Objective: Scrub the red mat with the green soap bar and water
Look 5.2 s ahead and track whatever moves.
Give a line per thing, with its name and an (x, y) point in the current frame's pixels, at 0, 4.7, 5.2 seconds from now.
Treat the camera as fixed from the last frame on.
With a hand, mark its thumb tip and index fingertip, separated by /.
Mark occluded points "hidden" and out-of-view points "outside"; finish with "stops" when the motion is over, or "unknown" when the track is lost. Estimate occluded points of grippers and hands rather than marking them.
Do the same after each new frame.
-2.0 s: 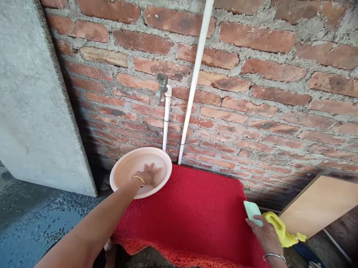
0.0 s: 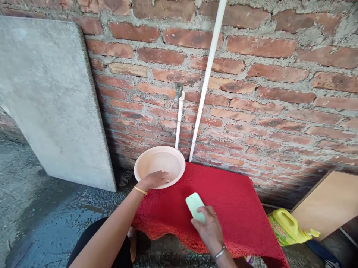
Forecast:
pale green soap bar: (196, 208) (190, 206) (219, 206)
right hand: (195, 220)/(195, 213) (191, 221)/(191, 210) (219, 216)/(219, 209)

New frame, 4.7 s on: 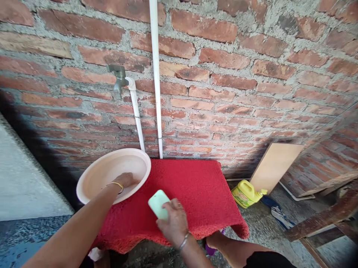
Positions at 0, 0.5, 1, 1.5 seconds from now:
pale green soap bar: (161, 205) (191, 195) (244, 205) (215, 196)
right hand: (162, 221)/(162, 209) (191, 205)/(191, 198) (242, 207)/(243, 208) (212, 203)/(213, 199)

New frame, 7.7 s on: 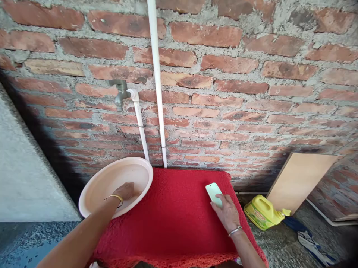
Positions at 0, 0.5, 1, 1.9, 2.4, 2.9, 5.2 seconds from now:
pale green soap bar: (215, 195) (247, 204) (251, 207) (161, 189) (201, 189) hidden hidden
right hand: (215, 201)/(216, 196) (245, 205)/(246, 206) (247, 205)/(248, 208) (156, 197)/(161, 191) (196, 192)/(201, 188) unknown

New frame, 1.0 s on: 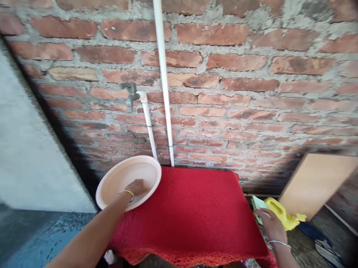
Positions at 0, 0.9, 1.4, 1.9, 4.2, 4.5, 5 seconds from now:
pale green soap bar: (260, 208) (167, 187) (207, 189) hidden hidden (174, 249) (155, 239)
right hand: (255, 206)/(257, 209) (163, 194)/(168, 189) (202, 191)/(207, 187) unknown

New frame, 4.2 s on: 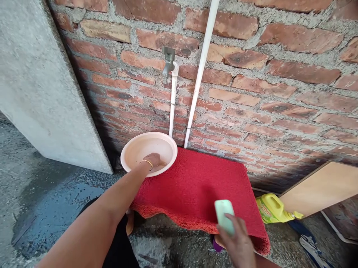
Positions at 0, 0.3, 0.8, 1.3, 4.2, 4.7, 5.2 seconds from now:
pale green soap bar: hidden (184, 215) (170, 204) (155, 192) (189, 177) (262, 203) (201, 176)

